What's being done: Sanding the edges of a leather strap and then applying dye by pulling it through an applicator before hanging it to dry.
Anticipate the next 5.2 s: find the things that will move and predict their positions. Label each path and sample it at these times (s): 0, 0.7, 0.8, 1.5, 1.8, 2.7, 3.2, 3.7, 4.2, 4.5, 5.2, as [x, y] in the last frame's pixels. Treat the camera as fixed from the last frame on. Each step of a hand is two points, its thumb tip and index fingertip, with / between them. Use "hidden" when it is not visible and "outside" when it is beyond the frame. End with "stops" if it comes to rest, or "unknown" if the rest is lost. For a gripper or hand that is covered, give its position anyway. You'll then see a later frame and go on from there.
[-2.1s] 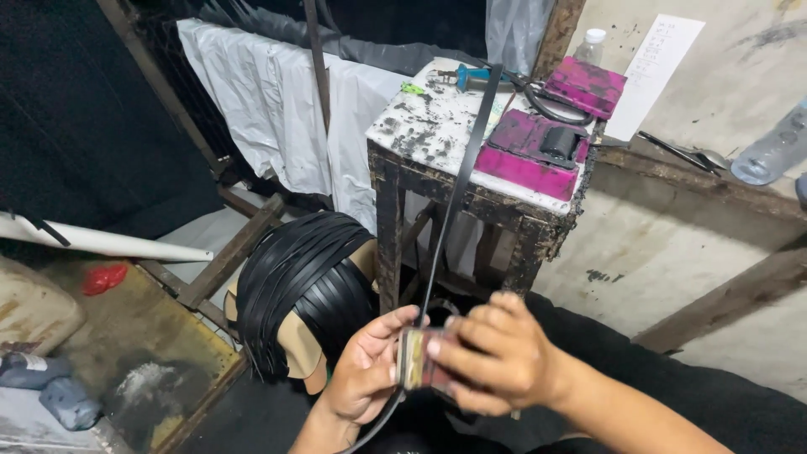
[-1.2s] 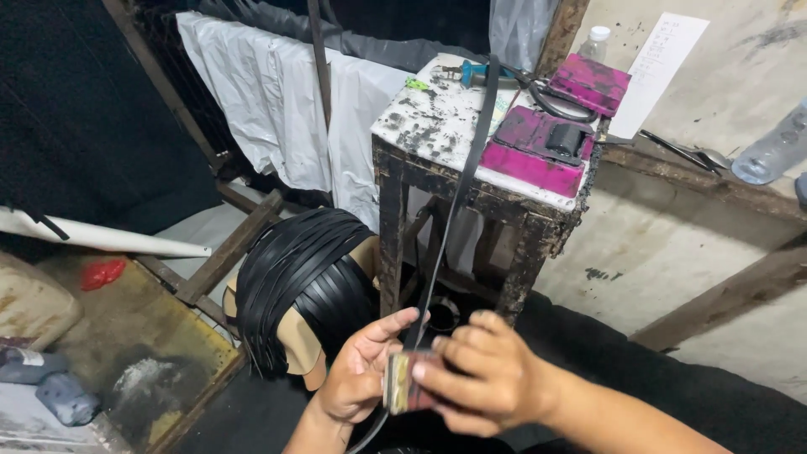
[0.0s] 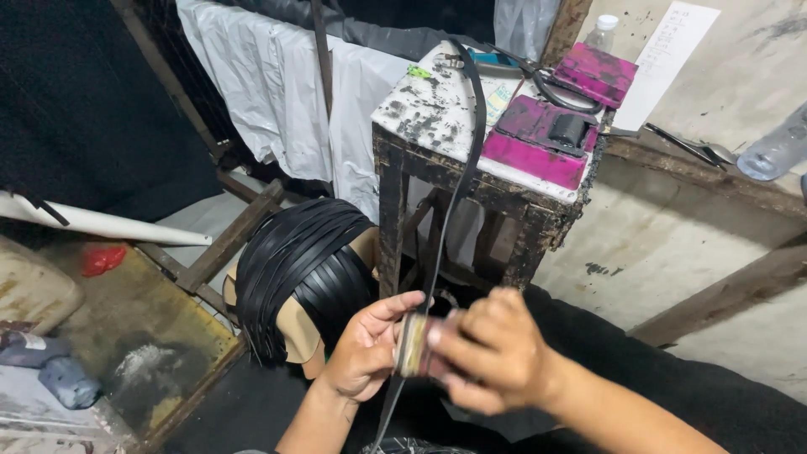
long black leather strap: [435, 267] [433, 277] [439, 269] [453, 229] [448, 257] [454, 240] [446, 266] [443, 259] [448, 265] stops
red-brown sanding block: [426, 347] [415, 379] [435, 318] [461, 273] [440, 332] [457, 287] [426, 366] [430, 368] [431, 374] [423, 387] [424, 378]
left hand: [403, 354]/[420, 299] [396, 357]/[418, 302] [394, 365]/[423, 301] [400, 369]/[428, 308] [398, 374]/[430, 311] [403, 371]/[429, 306] [392, 373]/[418, 311] [415, 342]/[422, 287] [410, 343]/[422, 308] [410, 348]/[431, 293] [409, 356]/[426, 300]
right hand: [448, 377]/[433, 335] [434, 400]/[422, 371] [455, 347]/[445, 305] [467, 319]/[463, 282] [457, 354]/[448, 320] [468, 319]/[466, 277] [450, 386]/[431, 353] [452, 386]/[437, 357] [451, 394]/[439, 365] [443, 408]/[427, 378] [444, 397]/[427, 366]

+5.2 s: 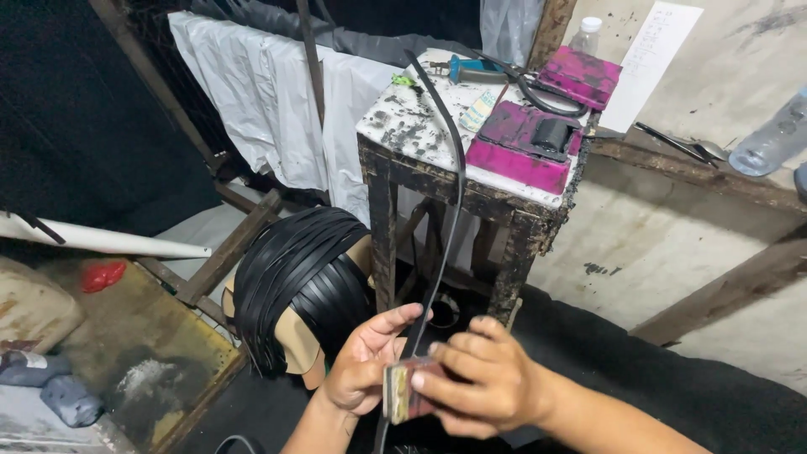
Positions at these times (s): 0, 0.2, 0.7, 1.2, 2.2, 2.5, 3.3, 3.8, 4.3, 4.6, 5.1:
long black leather strap: [441, 269] [449, 240] [451, 253] [436, 265] [430, 268] [437, 244] [427, 270] [438, 255] [438, 252] [433, 278] [440, 257]
red-brown sanding block: [415, 391] [454, 285] [452, 302] [428, 354] [416, 368] [449, 290] [420, 360] [442, 306] [449, 298] [424, 367] [444, 301]
left hand: [401, 368]/[419, 310] [399, 367]/[423, 312] [408, 360]/[427, 295] [393, 372]/[419, 301] [388, 369]/[416, 301] [407, 333]/[416, 313] [390, 356]/[415, 298] [398, 369]/[422, 312] [398, 345]/[413, 325] [400, 347]/[421, 294] [398, 363]/[426, 300]
right hand: [435, 410]/[417, 379] [461, 311]/[464, 274] [460, 332]/[461, 291] [447, 375]/[432, 340] [438, 375]/[430, 340] [451, 316]/[459, 278] [440, 390]/[428, 348] [454, 328]/[451, 294] [454, 326]/[457, 285] [446, 391]/[434, 355] [455, 329]/[453, 290]

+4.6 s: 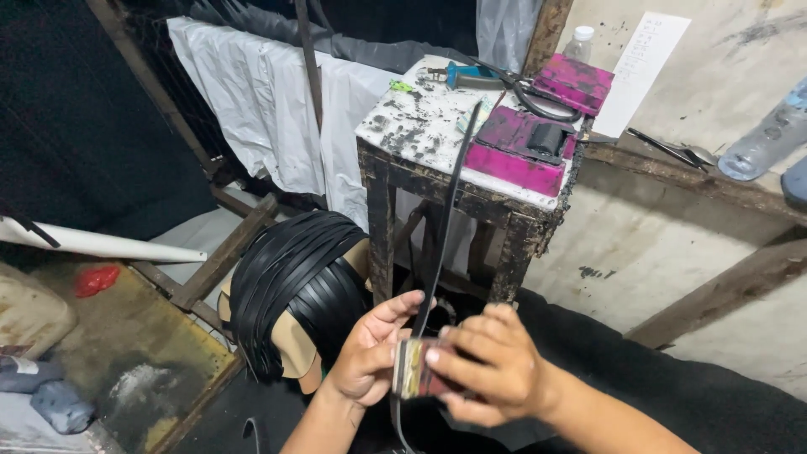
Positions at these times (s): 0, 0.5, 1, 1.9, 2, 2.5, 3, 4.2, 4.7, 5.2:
long black leather strap: [432, 280] [439, 259] [420, 325] [429, 291] [421, 317] [432, 295] [429, 310] [416, 347] [419, 348] [419, 324]
red-brown sanding block: [424, 368] [443, 302] [450, 294] [428, 359] [454, 294] [422, 365] [458, 274] [443, 309] [445, 311] [420, 373]
left hand: [400, 348]/[421, 296] [398, 364]/[425, 302] [413, 335]/[417, 313] [407, 347]/[421, 296] [407, 348]/[422, 298] [412, 348]/[424, 302] [407, 361]/[425, 310] [410, 357]/[431, 299] [417, 335]/[423, 314] [405, 347]/[420, 297]
right hand: [446, 392]/[434, 356] [454, 330]/[453, 291] [452, 320]/[457, 283] [447, 384]/[435, 349] [463, 321]/[463, 282] [441, 390]/[429, 358] [461, 299]/[465, 262] [455, 338]/[454, 298] [448, 338]/[452, 295] [444, 392]/[428, 361]

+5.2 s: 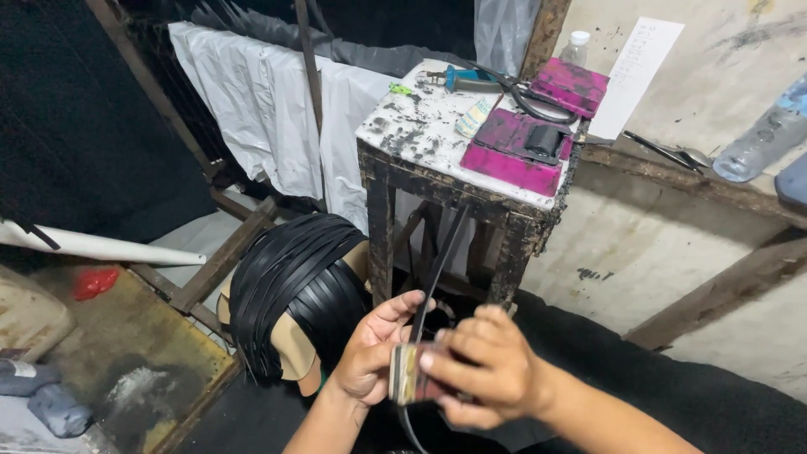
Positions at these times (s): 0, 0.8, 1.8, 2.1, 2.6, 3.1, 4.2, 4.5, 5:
long black leather strap: [419, 325] [421, 324] [422, 329] [414, 374] [401, 405] [404, 398] [404, 395] [395, 407] [387, 404]
red-brown sanding block: [420, 373] [424, 372] [425, 369] [448, 321] [424, 368] [461, 297] [480, 281] [484, 276] [475, 268]
left hand: [404, 347]/[420, 298] [405, 338]/[421, 293] [406, 354]/[422, 315] [408, 345]/[424, 321] [406, 349]/[423, 301] [408, 369]/[431, 317] [400, 382]/[427, 329] [398, 390]/[427, 337] [384, 387]/[413, 338]
right hand: [443, 392]/[428, 361] [445, 394]/[430, 361] [446, 398]/[434, 359] [455, 350]/[456, 308] [444, 396]/[432, 356] [470, 325]/[471, 287] [479, 306]/[490, 268] [482, 301]/[496, 265] [481, 299]/[489, 259]

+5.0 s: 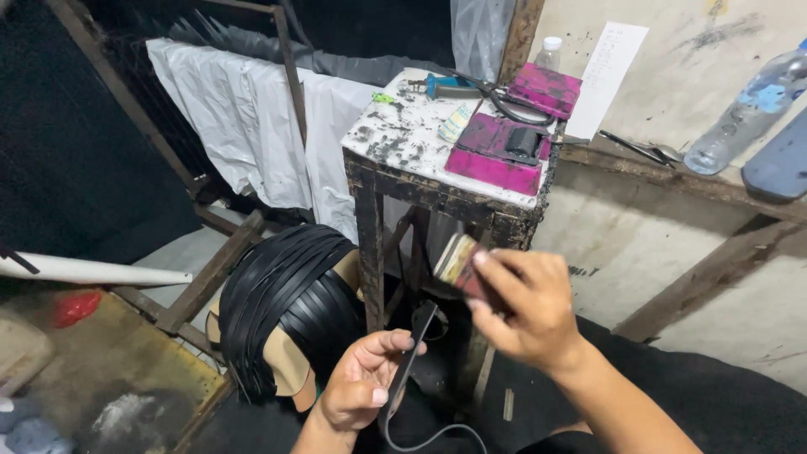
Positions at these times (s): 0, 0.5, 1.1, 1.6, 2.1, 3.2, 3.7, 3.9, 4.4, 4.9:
long black leather strap: [388, 410] [384, 352] [384, 308] [420, 308] [424, 310] [520, 394] [497, 387] [488, 384] [499, 356] [502, 345]
red-brown sanding block: [468, 270] [387, 85] [415, 129] stops
left hand: [384, 394]/[410, 343] [381, 332]/[367, 280] [378, 282]/[362, 247] [399, 392]/[396, 375] [392, 445]/[406, 436] unknown
right hand: [475, 299]/[481, 260] [397, 122]/[394, 67] [384, 316]/[375, 310] [425, 315]/[417, 313] [415, 317]/[420, 296] [529, 405]/[527, 400] [498, 401]/[495, 402] [528, 394]/[531, 393] [577, 328]/[579, 331] [668, 290]/[654, 300]

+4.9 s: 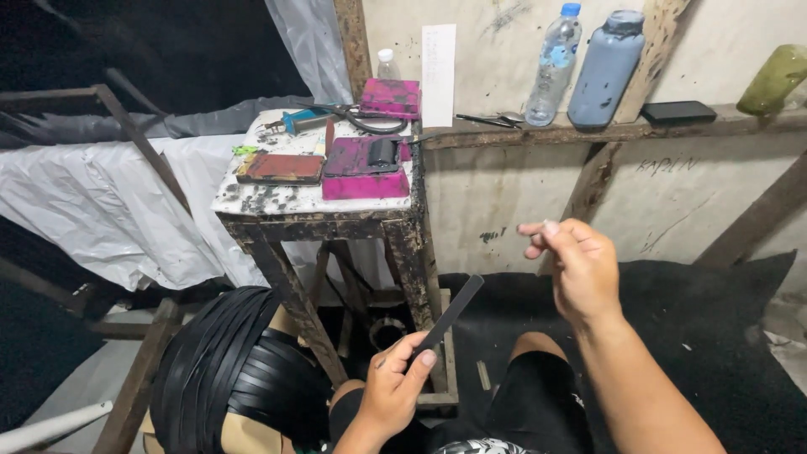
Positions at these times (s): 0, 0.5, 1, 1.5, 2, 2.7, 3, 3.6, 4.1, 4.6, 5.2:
long black leather strap: [435, 334] [445, 364] [440, 339] [434, 312] [428, 283] [313, 197] [264, 144] [258, 90] [268, 100] [235, 93] [190, 100]
red-brown sanding block: [281, 168] [281, 168] [282, 172] [280, 139] [267, 126] stops
left hand: [430, 351]/[438, 336] [344, 280]/[336, 255] [284, 192]/[282, 152] [274, 155]/[278, 110] [422, 303]/[427, 302] [282, 201]/[282, 189] [250, 156]/[244, 143] [239, 98]/[238, 89] [251, 95]/[252, 88] [213, 91]/[211, 84] [171, 109]/[167, 100]
right hand: [540, 231]/[534, 244] [488, 322]/[482, 316] [476, 326]/[472, 322] [474, 320]/[470, 318] [447, 261]/[447, 253] [435, 204]/[438, 199] [412, 120]/[408, 119] [384, 133]/[378, 118] [372, 140]/[375, 130] [375, 137]/[374, 126] [373, 144]/[359, 124]

